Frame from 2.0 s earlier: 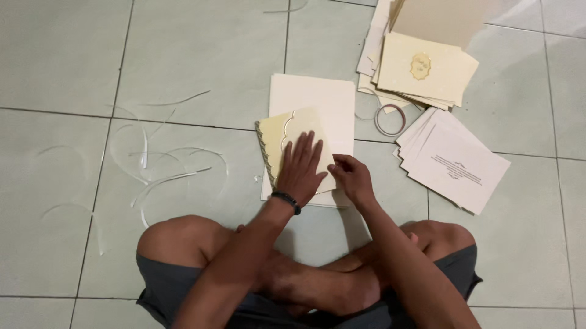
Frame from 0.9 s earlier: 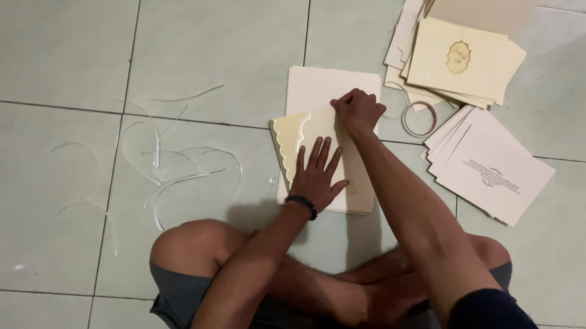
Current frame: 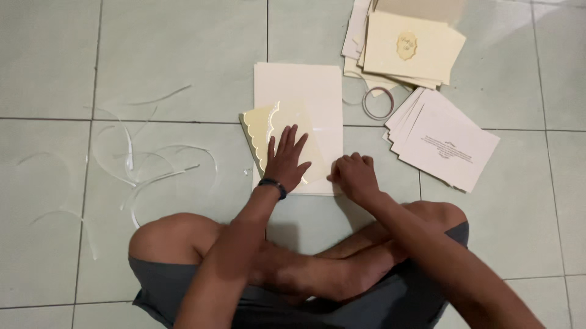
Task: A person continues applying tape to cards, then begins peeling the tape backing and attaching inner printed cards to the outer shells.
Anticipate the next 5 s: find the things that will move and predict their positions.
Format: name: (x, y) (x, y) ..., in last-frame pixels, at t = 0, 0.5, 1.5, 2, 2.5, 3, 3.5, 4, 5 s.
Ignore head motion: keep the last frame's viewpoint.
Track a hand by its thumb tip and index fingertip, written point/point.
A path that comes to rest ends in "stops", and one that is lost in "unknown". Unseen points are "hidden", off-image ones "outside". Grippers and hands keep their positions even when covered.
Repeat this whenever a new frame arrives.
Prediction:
cream folded card with gold emblem: (284, 146) (286, 143) (320, 137) (307, 135) (308, 113) (408, 43) (399, 46) stops
left hand: (311, 168)/(307, 141) (304, 173)/(307, 151) (277, 149)/(273, 115) (271, 140)/(275, 135) (276, 133)/(272, 121) (277, 157)/(265, 148) (277, 157)/(273, 153) (277, 167)/(269, 154) (279, 167)/(268, 153)
right hand: (336, 183)/(338, 181) (330, 173)/(320, 159) (354, 146)/(358, 128) (338, 146)/(334, 141) (352, 135)/(356, 122) (450, 56)/(465, 61) (340, 142)/(344, 131) stops

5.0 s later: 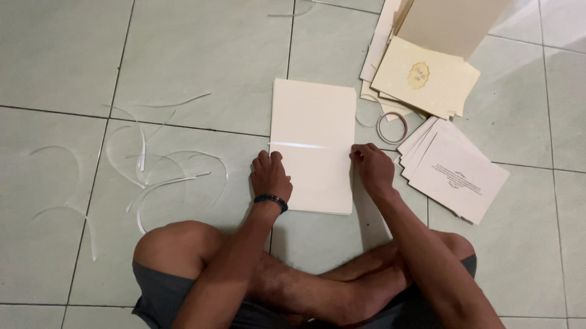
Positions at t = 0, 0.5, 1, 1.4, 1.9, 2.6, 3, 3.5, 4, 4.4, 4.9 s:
cream card shell with gold emblem: (312, 146) (312, 146) (312, 146) (312, 146) (310, 147) (311, 144) (312, 148) (311, 149) (312, 152) (311, 171) (319, 172)
left hand: (289, 182)/(280, 167) (306, 190)/(303, 171) (311, 198)/(304, 173) (310, 217)/(317, 179) (303, 212)/(316, 181) (318, 204)/(317, 180) (316, 205)/(312, 175) (316, 206)/(311, 168) (315, 207)/(310, 167) (325, 202)/(310, 180) (324, 204)/(311, 188)
right hand: (354, 161)/(355, 156) (345, 158)/(350, 159) (170, 206)/(145, 175) (300, 118)/(298, 101) (328, 114)/(335, 88) (348, 98)/(343, 91) (335, 115)/(338, 119) (303, 118)/(310, 139) (298, 136)/(297, 139) (293, 169)/(297, 154) (269, 170)/(276, 151)

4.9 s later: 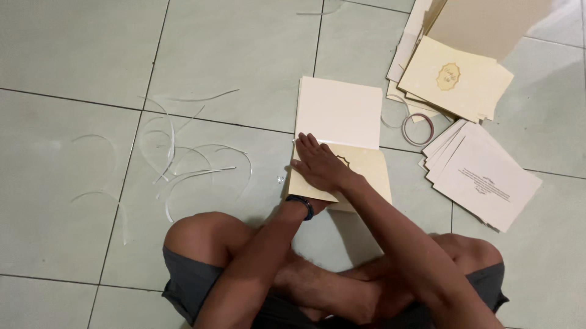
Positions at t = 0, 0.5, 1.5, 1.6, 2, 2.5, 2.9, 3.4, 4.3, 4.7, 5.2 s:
cream card shell with gold emblem: (340, 171) (335, 175) (335, 174) (337, 174) (333, 148) stops
white printed insert card: (486, 181) (486, 181) (486, 181) (486, 181) (486, 181) (486, 181) (486, 181) (503, 187) (339, 182) (336, 181) (334, 173)
right hand: (291, 167)/(297, 148) (356, 170)/(351, 155) (365, 168)/(351, 155) (398, 180)/(379, 158) (373, 141)/(376, 137) (373, 143)/(381, 128) (453, 158)/(462, 144) (531, 198)/(549, 204) (377, 173)/(378, 167) (376, 168)/(374, 171) (373, 167)/(379, 162)

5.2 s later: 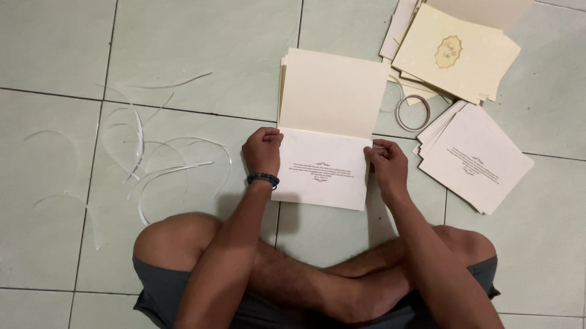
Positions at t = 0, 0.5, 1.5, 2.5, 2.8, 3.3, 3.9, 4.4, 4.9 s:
left hand: (279, 142)/(279, 137) (279, 140)/(278, 136) (278, 140)/(277, 136) (278, 140)/(277, 136) (277, 140)/(276, 136) (277, 140)/(275, 135) (278, 140)/(276, 136) (278, 140)/(277, 137) (295, 147)/(298, 133)
right hand: (366, 156)/(373, 149) (368, 153)/(373, 151) (368, 151)/(371, 151) (368, 151)/(370, 149) (369, 150)/(372, 147) (368, 151)/(372, 147) (368, 151)/(371, 148) (368, 151)/(372, 148) (331, 163)/(324, 145)

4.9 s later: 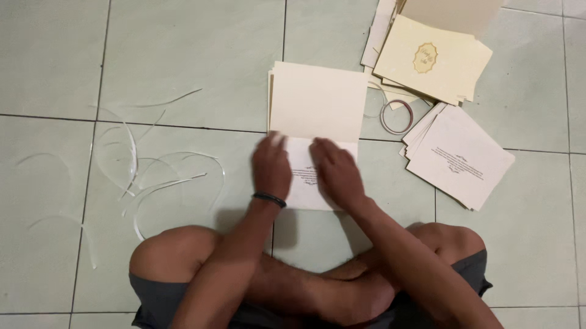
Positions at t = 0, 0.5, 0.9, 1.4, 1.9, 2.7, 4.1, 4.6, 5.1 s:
cream card shell with gold emblem: (314, 136) (314, 136) (314, 136) (314, 138) (327, 134) (337, 138) (299, 138) stops
white printed insert card: (311, 174) (310, 174) (312, 173) (310, 173) (298, 158) (303, 141) hidden hidden hidden
left hand: (284, 155)/(287, 142) (297, 167)/(297, 149) (278, 165)/(277, 148) (276, 159)/(276, 145) (269, 151)/(267, 135) (281, 161)/(276, 142) (267, 152)/(268, 136) (269, 156)/(267, 137) (271, 158)/(268, 138)
right hand: (320, 169)/(312, 152) (319, 176)/(320, 153) (350, 170)/(352, 154) (356, 118)/(370, 106) (381, 124)/(388, 130) (404, 135)/(385, 125) (296, 151)/(310, 122) stops

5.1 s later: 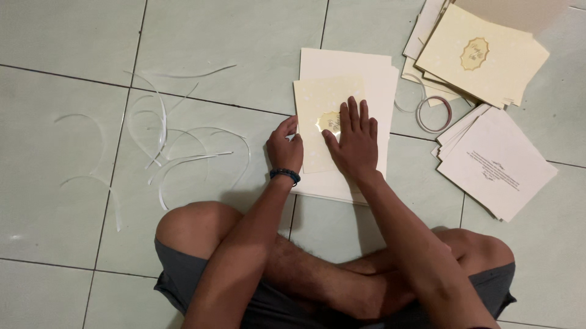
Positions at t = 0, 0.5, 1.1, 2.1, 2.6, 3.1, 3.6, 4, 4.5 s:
cream card shell with gold emblem: (331, 124) (331, 124) (331, 126) (331, 125) (334, 125) (330, 122) (348, 124) (330, 132) (329, 133)
left hand: (300, 143)/(298, 122) (309, 147)/(309, 116) (348, 163)/(347, 135) (348, 163)/(346, 136) (349, 162)/(347, 134) (340, 174)/(342, 138) (336, 119)/(338, 83) (356, 164)/(355, 136) (358, 165)/(358, 137)
right hand: (325, 135)/(343, 111) (324, 138)/(344, 111) (362, 138)/(365, 135) (366, 114)/(377, 118) (371, 169)/(380, 170) (374, 163)/(371, 151) (376, 157)/(375, 146) (363, 168)/(372, 161) (364, 121)/(370, 124)

